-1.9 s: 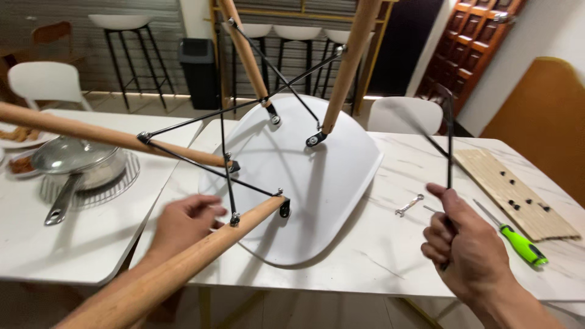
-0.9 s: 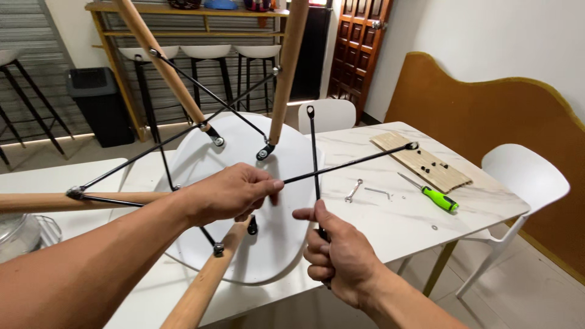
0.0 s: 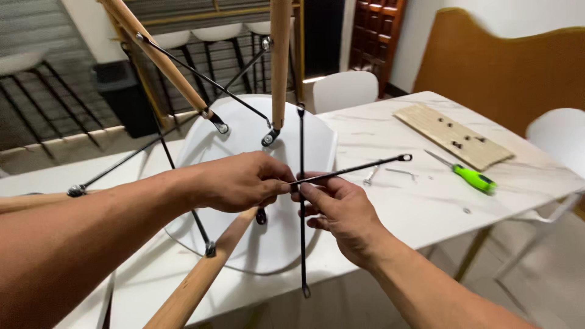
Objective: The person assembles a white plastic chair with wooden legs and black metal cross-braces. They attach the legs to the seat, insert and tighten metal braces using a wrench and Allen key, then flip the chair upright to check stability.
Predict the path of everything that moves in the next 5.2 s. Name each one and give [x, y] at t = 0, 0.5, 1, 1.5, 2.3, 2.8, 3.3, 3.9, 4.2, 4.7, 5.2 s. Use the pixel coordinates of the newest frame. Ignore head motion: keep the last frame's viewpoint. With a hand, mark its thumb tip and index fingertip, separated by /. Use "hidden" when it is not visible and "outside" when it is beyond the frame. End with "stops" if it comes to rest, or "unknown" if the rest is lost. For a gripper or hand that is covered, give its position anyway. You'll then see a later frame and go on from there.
black metal cross-brace: [302, 181] [339, 138] [383, 121] [355, 112] [348, 136] [347, 139] [354, 144] [351, 150] [335, 164] [330, 191] [278, 212]
green-handled screwdriver: [463, 173] [463, 173] [442, 171] [460, 171] [437, 184] stops
light wooden slatted board: [452, 135] [452, 135] [452, 135] [452, 135] [437, 150] [455, 148] [463, 153] [454, 155] stops
left hand: [284, 189]/[284, 201] [333, 143]/[324, 157] [382, 124]/[374, 140] [354, 116]/[355, 129] [346, 138]/[349, 151] [346, 141]/[348, 154] [353, 147]/[354, 160] [350, 153]/[353, 167] [335, 168]/[338, 180] [328, 196]/[335, 205] [271, 224]/[287, 222]
right hand: [306, 187]/[298, 185] [451, 200]/[458, 182] [430, 188]/[432, 192] [465, 194]/[465, 192] [444, 184]/[465, 153] [467, 183]/[489, 143] [472, 192]/[495, 158] [456, 177]/[452, 167] [460, 180]/[451, 168] [368, 190]/[361, 172] [287, 221]/[275, 213]

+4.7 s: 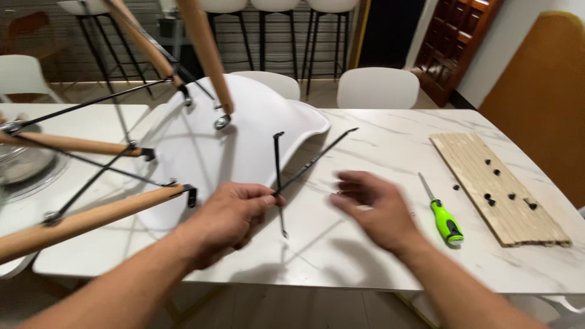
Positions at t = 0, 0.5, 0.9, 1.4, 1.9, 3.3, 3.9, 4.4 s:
black metal cross-brace: [279, 192] [208, 201] [201, 203] [214, 114] [179, 110] [240, 154] [249, 158] [251, 161]
left hand: [273, 197]/[281, 209] [197, 211]/[216, 214] [105, 253]/[130, 254] [63, 145]/[90, 139] [98, 99]/[138, 98] [91, 160]/[104, 167] [76, 222]/[96, 220] [187, 175]/[193, 171]
right hand: [335, 201]/[337, 179] [210, 213]/[208, 201] [205, 213]/[205, 204] [221, 126]/[225, 135] [183, 112]/[175, 120] [234, 141]/[237, 149] [244, 145]/[248, 154] [247, 147]/[249, 156]

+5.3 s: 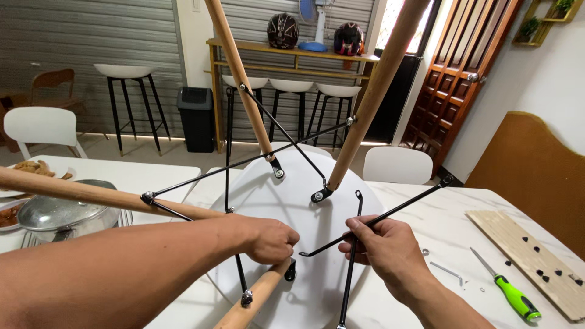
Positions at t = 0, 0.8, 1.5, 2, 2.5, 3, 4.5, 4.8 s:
black metal cross-brace: [356, 230] [354, 229] [356, 227] [360, 228] [361, 225] stops
left hand: [288, 250]/[284, 253] [293, 251]/[288, 247] [296, 245]/[282, 252] [299, 244]/[283, 246] [294, 241]/[290, 240] [302, 244]/[279, 249] [293, 240]/[285, 242] [300, 245]/[278, 250]
right hand: [352, 218]/[348, 228] [350, 220]/[344, 228] [353, 217]/[348, 224] [355, 217]/[351, 224] [357, 216]/[352, 222] stops

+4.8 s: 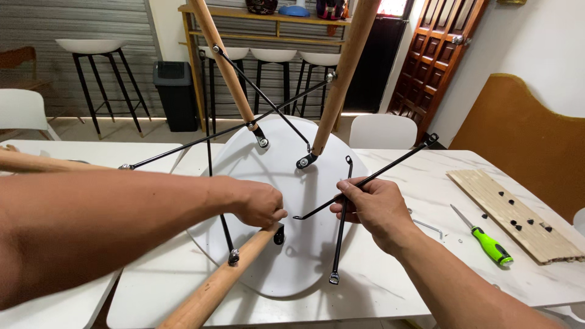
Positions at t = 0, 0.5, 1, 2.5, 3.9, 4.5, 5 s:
black metal cross-brace: [346, 193] [344, 191] [339, 203] [315, 185] [314, 180] [319, 180] [313, 175]
left hand: [285, 216]/[263, 223] [274, 220]/[270, 220] [164, 205]/[150, 217] [214, 175]/[204, 189] [309, 140]/[316, 153] [311, 137]/[320, 148] [313, 138]/[314, 154]
right hand: [343, 182]/[338, 188] [341, 181]/[337, 188] [337, 192]/[331, 199] [307, 177]/[306, 189] [307, 173]/[306, 182] [305, 185]/[305, 182] [312, 152]/[309, 164]

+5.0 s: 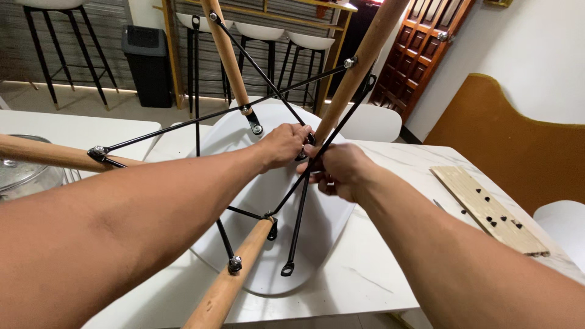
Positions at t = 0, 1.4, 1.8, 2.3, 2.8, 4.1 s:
black metal cross-brace: [309, 169] [312, 172] [311, 171] [313, 181] [316, 174] [306, 186]
left hand: [309, 128]/[308, 144] [317, 126]/[309, 149] [316, 125]/[309, 148] [315, 129]/[307, 150] [274, 141]/[285, 147] [288, 147]/[291, 135]
right hand: [309, 144]/[306, 157] [311, 148]/[305, 158] [310, 149]/[305, 159] [313, 151]/[311, 160] [324, 148]/[319, 160] [289, 156]/[291, 152]

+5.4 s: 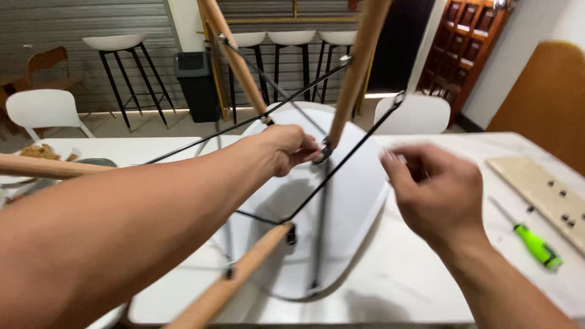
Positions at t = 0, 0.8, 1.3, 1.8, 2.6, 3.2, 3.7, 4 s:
black metal cross-brace: [327, 178] [308, 190] [316, 185] [313, 182] [313, 181] [313, 182] [318, 181] [312, 178]
right hand: [390, 163]/[391, 161] [452, 236]/[452, 231] [444, 227]/[444, 222] [392, 163]/[390, 159] [344, 133]/[337, 128] [344, 136]/[337, 129] [413, 197]/[413, 196] [449, 226]/[450, 219]

